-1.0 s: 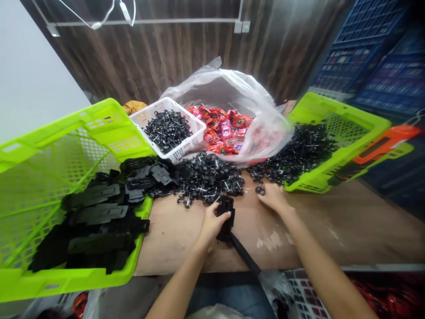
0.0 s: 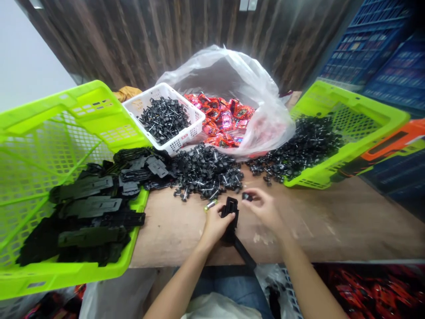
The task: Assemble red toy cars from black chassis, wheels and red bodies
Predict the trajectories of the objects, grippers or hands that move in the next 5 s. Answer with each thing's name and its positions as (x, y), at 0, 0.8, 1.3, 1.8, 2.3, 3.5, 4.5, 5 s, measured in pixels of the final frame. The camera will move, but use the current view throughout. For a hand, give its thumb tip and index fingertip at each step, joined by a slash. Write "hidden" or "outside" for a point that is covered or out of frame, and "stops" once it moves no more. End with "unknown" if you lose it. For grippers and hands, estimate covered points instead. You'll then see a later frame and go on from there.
black car chassis: (230, 218) (214, 221) (209, 221) (200, 229) (191, 215) (199, 216) (221, 222) (222, 225)
black wheel axle: (248, 197) (219, 209) (214, 209) (205, 211) (183, 206) (188, 207) (214, 208) (219, 217)
black wheel axle: hidden hidden hidden hidden (214, 194) (205, 221) (225, 233) hidden
red toy car body: hidden hidden hidden hidden hidden (227, 140) (251, 211) (232, 221)
left hand: (233, 214)/(233, 209) (218, 218)/(220, 211) (216, 220)/(218, 214) (207, 222)/(206, 216) (193, 207)/(189, 203) (196, 210)/(191, 206) (216, 218)/(210, 205) (225, 226)/(223, 211)
right hand: (244, 200)/(245, 192) (222, 214)/(219, 210) (217, 216)/(217, 202) (204, 218)/(200, 202) (209, 199)/(215, 188) (230, 125)/(233, 122) (246, 217)/(256, 205) (223, 228)/(237, 209)

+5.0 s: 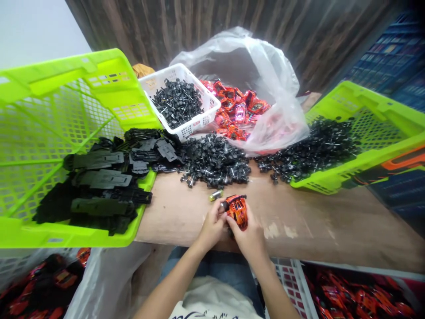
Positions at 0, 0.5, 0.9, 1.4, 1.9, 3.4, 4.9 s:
small hammer with black handle: (218, 197) (218, 197) (218, 197) (218, 197) (218, 197) (244, 207) (248, 220)
black car chassis: (227, 213) (227, 225) (200, 219) (211, 217) (209, 221) (219, 219) hidden
black wheel axle: (225, 206) (216, 208) (208, 210) (199, 212) (199, 214) hidden hidden
red toy car body: (237, 211) (228, 225) (201, 217) (211, 223) (210, 224) (216, 223) (271, 208)
left hand: (230, 214)/(229, 200) (230, 224)/(227, 207) (198, 215)/(194, 203) (209, 217)/(206, 206) (209, 217)/(207, 215) (215, 211)/(213, 210) (193, 187)/(188, 174)
right hand: (229, 216)/(242, 200) (228, 215)/(226, 204) (207, 218)/(206, 211) (213, 217)/(212, 219) (217, 226)/(216, 223) (236, 204)/(238, 204) (272, 216)/(274, 209)

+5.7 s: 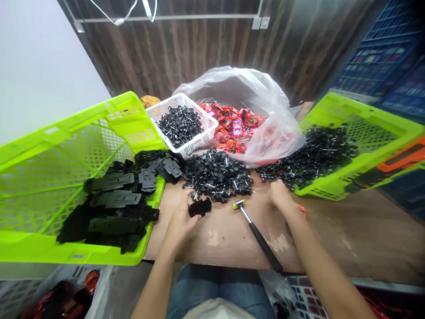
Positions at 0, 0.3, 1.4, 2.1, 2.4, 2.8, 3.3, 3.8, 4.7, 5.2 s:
black car chassis: (200, 207) (213, 224) (227, 225) (217, 212) (215, 213) (219, 223) (209, 221) (206, 225) (222, 234) (223, 228)
black wheel axle: hidden (263, 210) (229, 226) (229, 226) (229, 226) (229, 226) (229, 226) (232, 225) (225, 218) (224, 213)
left hand: (198, 214)/(195, 191) (209, 226)/(210, 211) (229, 221)/(226, 218) (218, 214)/(218, 210) (217, 214)/(215, 211) (222, 219)/(215, 214) (210, 217)/(205, 213) (206, 221)/(202, 218) (227, 228)/(224, 226) (227, 224)/(225, 221)
right hand: (273, 192)/(269, 190) (264, 205)/(259, 204) (249, 218)/(247, 217) (225, 200)/(226, 202) (241, 195)/(241, 201) outside (249, 266)/(252, 269) (234, 226)/(234, 226) (228, 224)/(227, 215) (229, 217)/(226, 210)

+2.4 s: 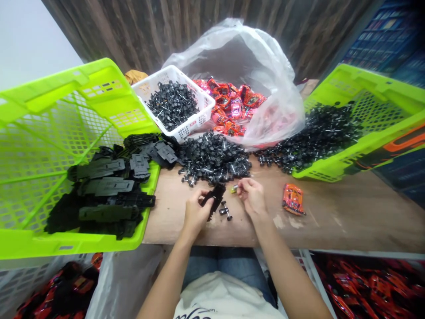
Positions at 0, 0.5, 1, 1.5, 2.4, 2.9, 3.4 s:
black car chassis: (213, 199) (217, 208) (207, 207) (204, 211) (220, 219) (220, 213) (218, 211)
black wheel axle: (226, 211) (226, 211) (226, 211) (229, 210) (223, 203) (222, 199) (220, 195)
left hand: (215, 200)/(212, 197) (220, 205)/(213, 200) (208, 203)/(202, 199) (204, 207)/(199, 204) (225, 213)/(222, 211) (225, 209)/(223, 206) (220, 205)/(214, 202)
right hand: (240, 181)/(240, 187) (287, 289)/(290, 294) (246, 247)/(249, 249) (232, 211)/(232, 211) (226, 209)/(224, 200) (227, 203)/(224, 196) (230, 188)/(228, 182)

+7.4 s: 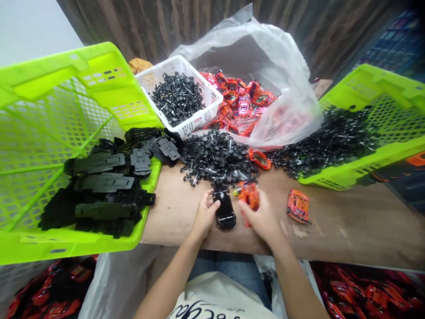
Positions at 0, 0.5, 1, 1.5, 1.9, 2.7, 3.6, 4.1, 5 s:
small hammer with black handle: (262, 208) (262, 208) (262, 208) (262, 208) (262, 208) (262, 208) (262, 220) (263, 223) (260, 225)
black car chassis: (224, 208) (225, 204) (232, 222) (224, 218) (225, 219) (223, 219) (226, 214) (235, 210) hidden
black wheel axle: (220, 192) (218, 199) (215, 205) (213, 212) (213, 212) (215, 217) hidden hidden hidden
black wheel axle: (226, 218) hidden hidden hidden (238, 224) hidden hidden hidden hidden
red toy car body: (248, 197) (233, 204) (232, 220) (225, 222) (226, 221) (226, 219) (227, 222) (240, 212) (288, 207)
black car chassis: hidden hidden hidden hidden hidden hidden hidden (173, 150) (165, 144)
left hand: (222, 201)/(216, 192) (229, 205)/(226, 195) (235, 220)/(229, 204) (223, 214)/(222, 205) (223, 214)/(221, 214) (227, 222)/(224, 216) (223, 211)/(220, 204) (234, 214)/(234, 192) (182, 152)/(169, 144)
right hand: (243, 198)/(249, 189) (228, 211)/(241, 194) (233, 209)/(231, 200) (227, 214)/(223, 212) (232, 225)/(230, 221) (234, 221)/(229, 221) unknown

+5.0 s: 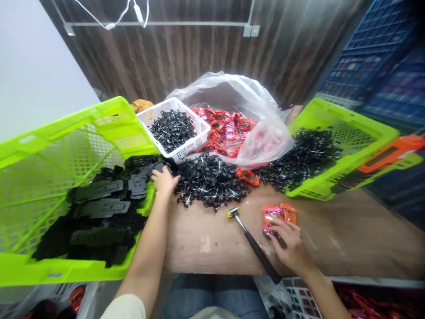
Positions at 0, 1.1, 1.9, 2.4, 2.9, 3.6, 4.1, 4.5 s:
red toy car body: (248, 177) (248, 177) (248, 177) (248, 177) (248, 177) (248, 177) (249, 179) (219, 235)
black car chassis: (161, 169) (210, 221) (207, 236) (207, 235) (195, 231) (198, 216) (183, 219) (185, 222)
black wheel axle: hidden (248, 207) (215, 224) (216, 223) (192, 218) (190, 214) (177, 215) (181, 212)
black wheel axle: hidden hidden hidden hidden (223, 202) (209, 222) (195, 224) (195, 229)
left hand: (177, 175)/(166, 168) (207, 202)/(207, 207) (215, 235)/(217, 234) (216, 236)/(217, 236) (200, 225)/(195, 217) (202, 211)/(196, 208) (187, 214)/(184, 211) (188, 218)/(181, 212)
right hand: (272, 232)/(267, 228) (252, 207)/(253, 205) (218, 232)/(217, 223) (220, 231)/(217, 216) (216, 211)/(222, 200) (219, 214)/(220, 192) (244, 187)/(245, 168) (217, 246)/(223, 232)

